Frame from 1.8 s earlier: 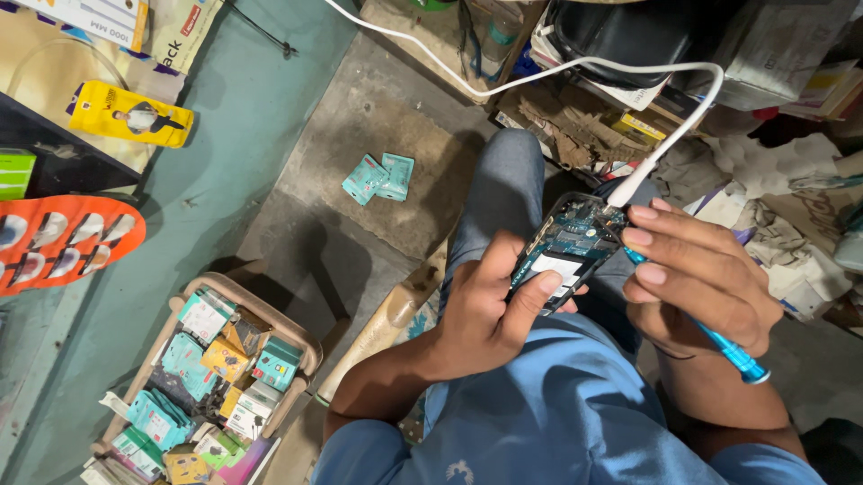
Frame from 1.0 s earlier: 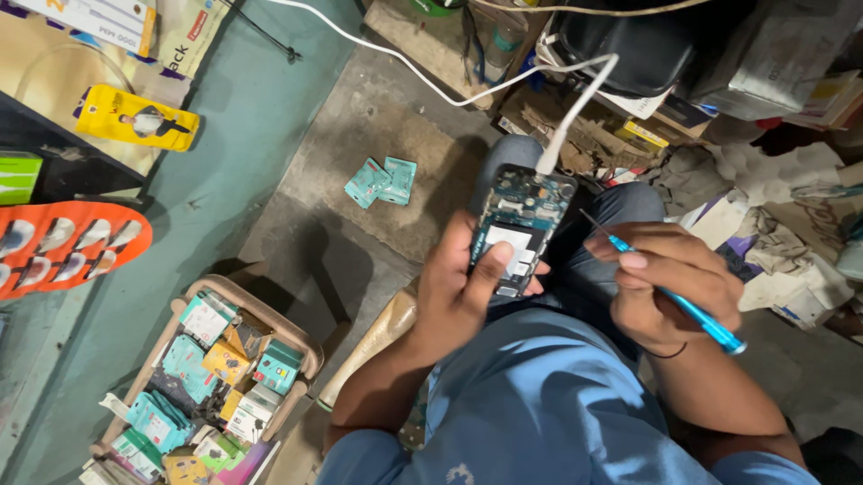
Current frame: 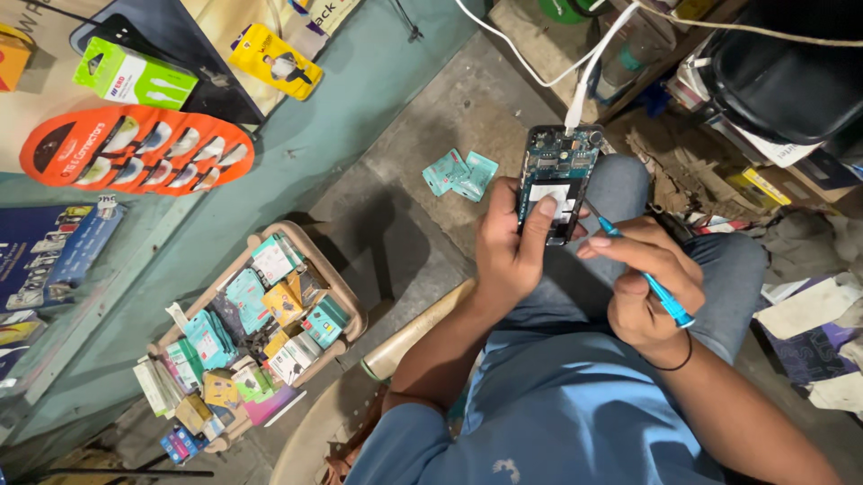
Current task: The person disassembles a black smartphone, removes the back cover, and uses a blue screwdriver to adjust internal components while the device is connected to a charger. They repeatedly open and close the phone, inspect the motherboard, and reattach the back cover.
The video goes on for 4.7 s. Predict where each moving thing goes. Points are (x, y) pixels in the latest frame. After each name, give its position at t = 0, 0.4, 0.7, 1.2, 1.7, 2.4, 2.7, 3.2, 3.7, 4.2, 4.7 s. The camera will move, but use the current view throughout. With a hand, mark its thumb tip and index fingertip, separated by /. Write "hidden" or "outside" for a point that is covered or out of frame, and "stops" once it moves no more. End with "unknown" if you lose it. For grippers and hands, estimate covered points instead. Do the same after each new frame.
black smartphone: (557, 182) (555, 178) (556, 169) (571, 144) (597, 169) (621, 208) (674, 231) (729, 294) (728, 309) (742, 326) (737, 327)
blue screwdriver: (645, 273) (661, 229) (623, 225) (630, 201) (678, 180) (726, 231) (787, 277) outside outside outside outside
white charging cable: (573, 67) (569, 66) (581, 60) (611, 32) (621, 29) (614, 76) (701, 67) outside outside outside (742, 102)
left hand: (547, 197)/(542, 198) (546, 202)/(535, 200) (552, 200)/(543, 190) (554, 197)/(547, 162) (568, 208)/(547, 164) (611, 235)/(610, 217) (656, 254)/(659, 238) (671, 298)/(714, 267) (663, 303)/(715, 257) (675, 326)/(711, 296) (713, 357)/(731, 341)
right hand: (627, 276)/(605, 237) (629, 226)/(626, 218) (571, 223)/(590, 207) (565, 184)/(605, 190) (612, 173)/(655, 182) (647, 216)/(703, 229) (693, 260)/(760, 280) (778, 356)/(840, 403) (801, 405)/(853, 455) (785, 389)/(853, 454) (756, 349)/(842, 386)

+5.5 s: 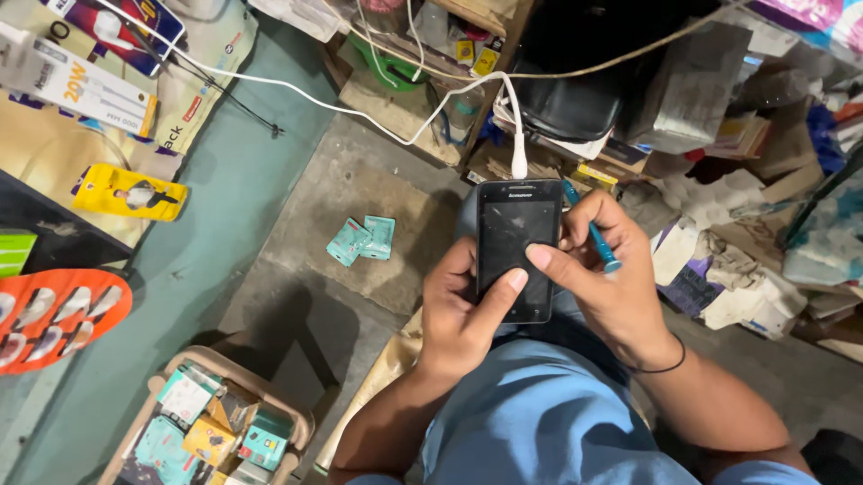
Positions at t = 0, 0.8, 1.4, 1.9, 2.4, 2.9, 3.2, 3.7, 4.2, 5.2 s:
black smartphone: (518, 249) (499, 240) (484, 230) (458, 197) (448, 207) (453, 219) (462, 226) (480, 242) (489, 249) (505, 252)
blue screwdriver: (592, 229) (566, 209) (552, 201) (508, 190) (493, 227) (543, 258) (548, 272) (571, 299) (584, 309) (602, 314)
white charging cable: (431, 119) (417, 121) (412, 121) (402, 119) (416, 121) (400, 120) (410, 123) (423, 114) (434, 108) (447, 105)
left hand: (518, 274)/(505, 274) (500, 264)/(494, 257) (487, 256)/(441, 208) (486, 247)/(440, 188) (468, 244)/(449, 199) (459, 247)/(459, 189) (465, 259)/(465, 198) (481, 278)/(481, 212) (487, 288)/(496, 225) (497, 290)/(503, 233)
right hand: (538, 256)/(580, 243) (508, 241)/(556, 224) (495, 236)/(541, 218) (462, 223)/(497, 208) (449, 248)/(479, 245) (475, 278)/(518, 272) (475, 286)/(519, 280) (491, 293)/(530, 299) (506, 298)/(537, 301) (533, 302)/(520, 294)

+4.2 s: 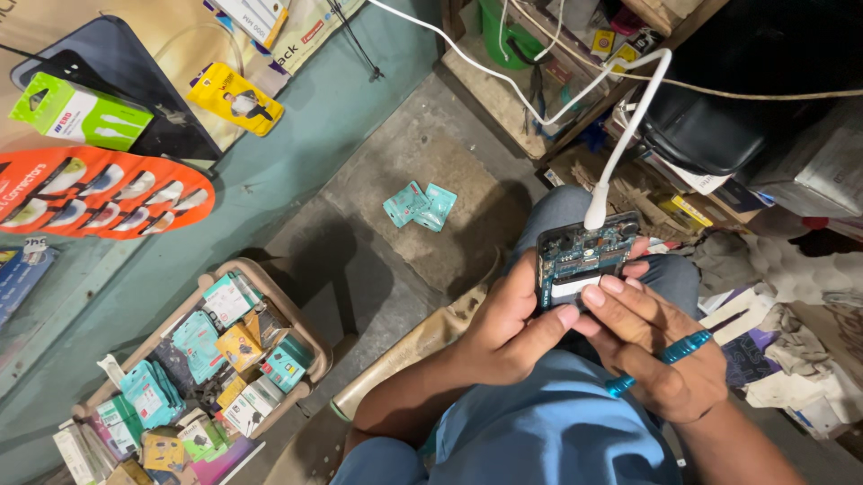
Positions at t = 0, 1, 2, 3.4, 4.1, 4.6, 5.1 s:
black smartphone: (584, 263) (596, 270) (579, 242) (566, 234) (600, 248) (595, 265) (591, 263)
blue screwdriver: (667, 357) (678, 366) (643, 338) (664, 298) (675, 292) (665, 298) (686, 281)
white charging cable: (577, 100) (589, 100) (557, 111) (547, 114) (600, 148) (589, 168) (581, 169)
left hand: (575, 303)/(606, 242) (586, 309)/(612, 253) (569, 276)/(592, 243) (554, 245)/(573, 218) (562, 266)/(570, 228) (563, 278)/(562, 244) (550, 263)/(548, 240)
right hand: (578, 317)/(619, 332) (600, 328)/(592, 317) (586, 315)/(603, 317) (704, 302)/(649, 280) (649, 305)/(640, 244) (610, 322)/(632, 232) (654, 312)/(658, 239)

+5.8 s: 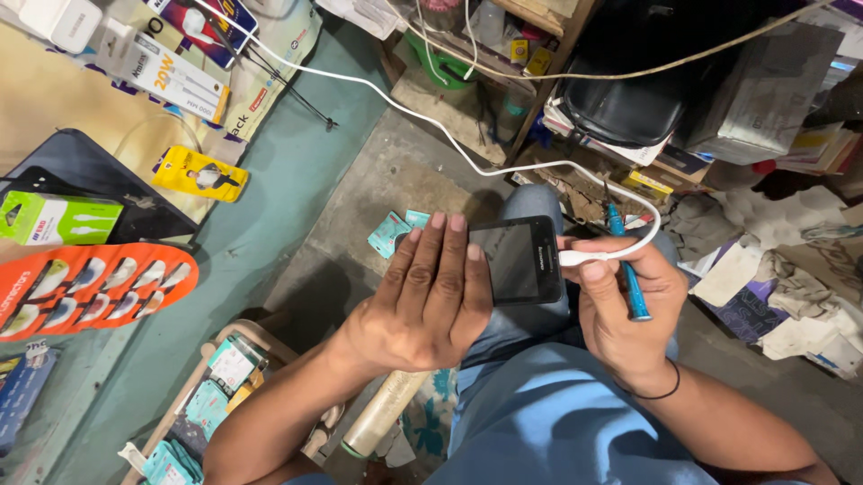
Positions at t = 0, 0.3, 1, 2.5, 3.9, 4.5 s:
black smartphone: (512, 261) (514, 263) (519, 265) (518, 236) (520, 235) (528, 251)
blue screwdriver: (624, 260) (629, 261) (638, 261) (616, 242) (609, 256) (626, 281)
white charging cable: (510, 170) (511, 171) (513, 173) (515, 138) (510, 138) (529, 134)
left hand: (472, 269)/(467, 249) (476, 269)/(469, 249) (482, 266)/(474, 248) (504, 255)/(499, 252) (511, 253)/(508, 246) (518, 275)/(513, 264)
right hand: (593, 261)/(586, 245) (593, 264)/(587, 249) (599, 263)/(594, 256) (513, 287)/(575, 236) (508, 280)/(543, 235) (521, 296)/(554, 253)

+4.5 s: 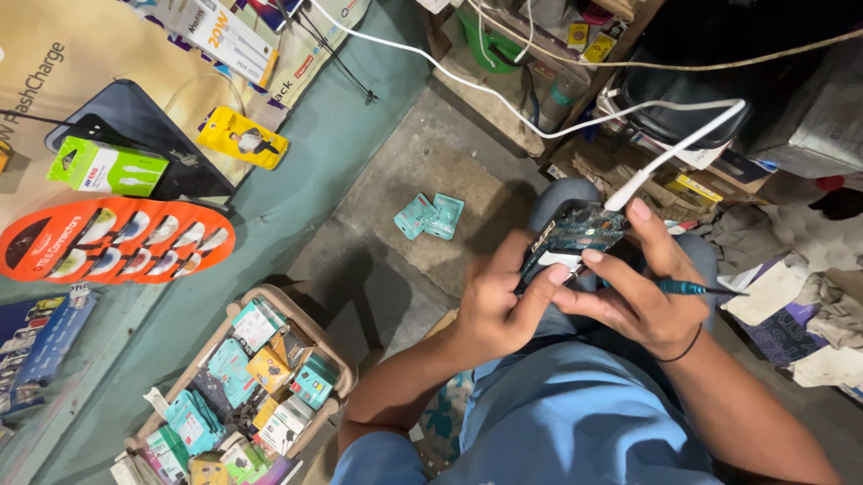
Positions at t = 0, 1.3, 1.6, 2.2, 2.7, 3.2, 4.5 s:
black smartphone: (570, 245) (562, 218) (570, 218) (575, 221) (585, 230) (587, 230) (593, 237)
blue screwdriver: (672, 287) (673, 277) (650, 302) (686, 299) (661, 291) (669, 289) (711, 284)
white charging cable: (587, 124) (552, 121) (561, 116) (566, 115) (579, 114) (587, 113) (599, 113)
left hand: (558, 269)/(554, 257) (550, 229)/(560, 225) (558, 229)/(566, 225) (563, 234)/(566, 233) (569, 245)/(558, 246) (570, 247)/(560, 247) (576, 258)/(566, 248)
right hand: (555, 291)/(597, 251) (625, 267)/(629, 250) (663, 297)/(607, 281) (664, 292)/(680, 270) (618, 267)/(633, 250) (625, 267)/(643, 256) (573, 297)/(675, 264)

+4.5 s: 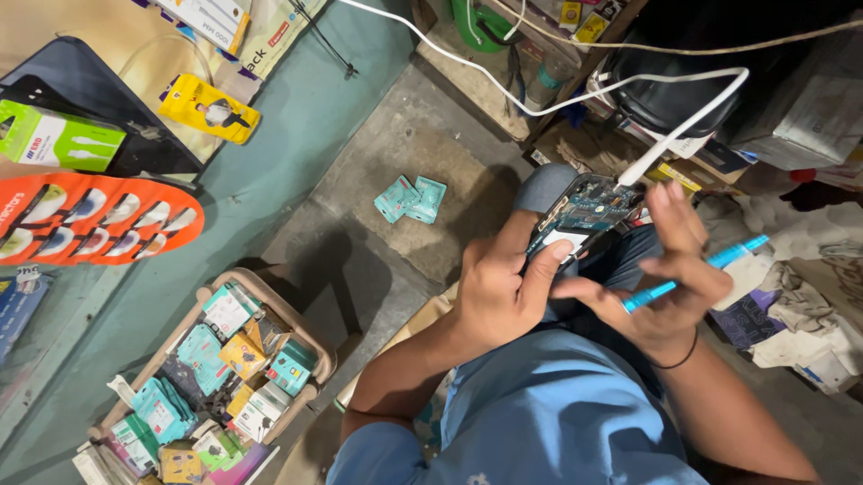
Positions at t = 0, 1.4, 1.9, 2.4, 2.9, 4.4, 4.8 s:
black smartphone: (583, 224) (660, 318) (606, 263) (568, 257) (548, 270) (538, 312) (546, 317)
blue screwdriver: (697, 272) (762, 297) (659, 298) (626, 258) (613, 243) (615, 377) (603, 367)
white charging cable: (593, 94) (690, 141) (604, 158) (569, 159) (588, 218) (560, 270) (570, 276)
left hand: (565, 245)/(554, 235) (613, 308)/(607, 286) (572, 270)/(572, 250) (550, 314)/(549, 254) (532, 295)/(540, 279) (535, 334)/(542, 318) (540, 343)/(548, 328)
right hand: (559, 285)/(663, 252) (723, 320)/(739, 251) (617, 280)/(608, 263) (575, 250)/(573, 233) (561, 265)/(565, 250) (610, 351)/(592, 348) (579, 340)/(579, 328)

